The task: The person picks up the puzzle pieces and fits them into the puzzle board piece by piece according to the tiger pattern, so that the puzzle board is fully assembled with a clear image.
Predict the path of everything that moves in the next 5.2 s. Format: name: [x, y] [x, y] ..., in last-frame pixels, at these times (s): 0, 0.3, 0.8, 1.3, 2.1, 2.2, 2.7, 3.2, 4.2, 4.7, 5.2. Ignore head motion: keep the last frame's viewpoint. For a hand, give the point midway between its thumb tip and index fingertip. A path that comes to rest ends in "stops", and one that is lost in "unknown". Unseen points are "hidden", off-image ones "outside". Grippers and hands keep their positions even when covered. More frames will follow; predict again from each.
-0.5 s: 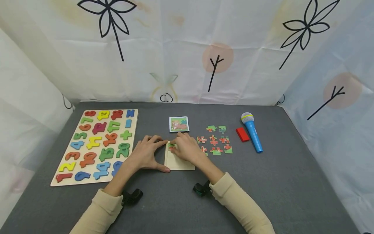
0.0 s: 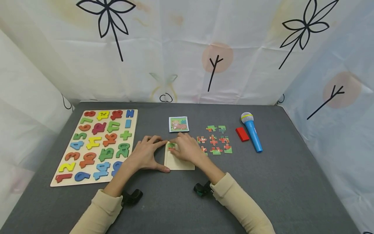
green edge puzzle piece: [212, 128] [212, 128] [212, 128] [212, 128] [210, 129] [209, 129] [197, 133] [182, 143] [179, 145] stops
right hand: [168, 148] [169, 149] [171, 146] [200, 126] [205, 129] [204, 129] [191, 134] [176, 145] [173, 147] stops

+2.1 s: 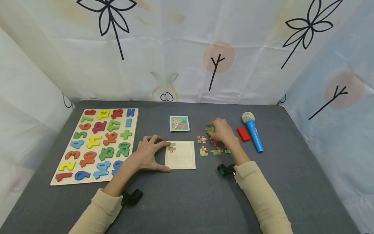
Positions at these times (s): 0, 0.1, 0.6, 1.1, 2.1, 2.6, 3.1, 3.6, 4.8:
green edge puzzle piece: [211, 129] [210, 129] [198, 133] [182, 143] [180, 145] stops
right hand: [206, 129] [205, 129] [191, 134] [176, 145] [174, 147] [174, 147] [174, 148] [174, 146] [214, 127]

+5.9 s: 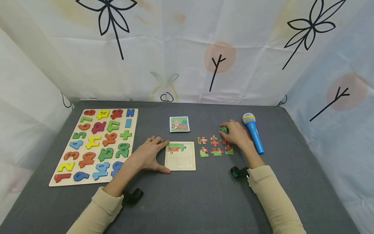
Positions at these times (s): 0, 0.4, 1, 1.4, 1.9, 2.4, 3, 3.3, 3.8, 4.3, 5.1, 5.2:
green and blue corner puzzle piece: [223, 129] [223, 130] [224, 131] [224, 131] [224, 131] [218, 129] [198, 137] [190, 144] [187, 146] stops
right hand: [219, 130] [219, 130] [220, 130] [221, 131] [220, 131] [213, 129] [193, 138] [184, 146] [182, 148] [183, 149] [183, 146] [185, 144]

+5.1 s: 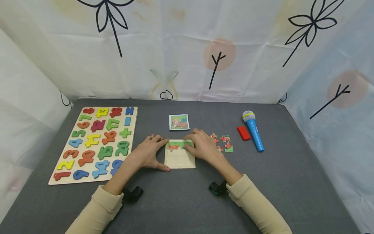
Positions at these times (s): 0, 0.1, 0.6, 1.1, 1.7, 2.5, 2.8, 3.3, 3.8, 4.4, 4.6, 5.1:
orange and white tiger puzzle piece: [202, 138] [202, 138] [202, 138] [202, 138] [202, 138] [197, 138] [190, 140] [174, 147] [171, 151] stops
right hand: [183, 144] [185, 142] [195, 139] [197, 140] [196, 139] [192, 138] [183, 141] [169, 149] [165, 153] [170, 155] stops

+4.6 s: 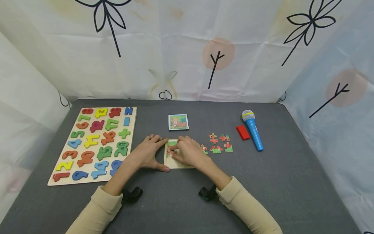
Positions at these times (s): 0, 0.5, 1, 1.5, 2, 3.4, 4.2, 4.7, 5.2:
orange tiger puzzle piece: [213, 138] [213, 138] [213, 138] [213, 138] hidden [214, 138] [199, 138] [188, 143] [179, 151]
right hand: [170, 155] [170, 155] [170, 155] [176, 148] [197, 138] [208, 140] [194, 139] [183, 146] [174, 154]

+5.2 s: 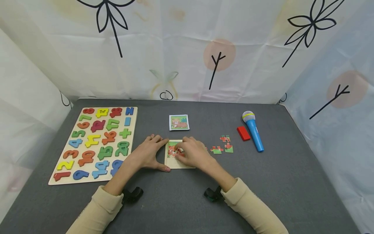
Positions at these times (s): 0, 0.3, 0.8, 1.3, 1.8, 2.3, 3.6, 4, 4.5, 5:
right hand: [174, 154] [173, 155] [176, 154] [176, 155] [177, 155] [176, 154] [219, 143] [222, 140] [222, 139] [218, 138]

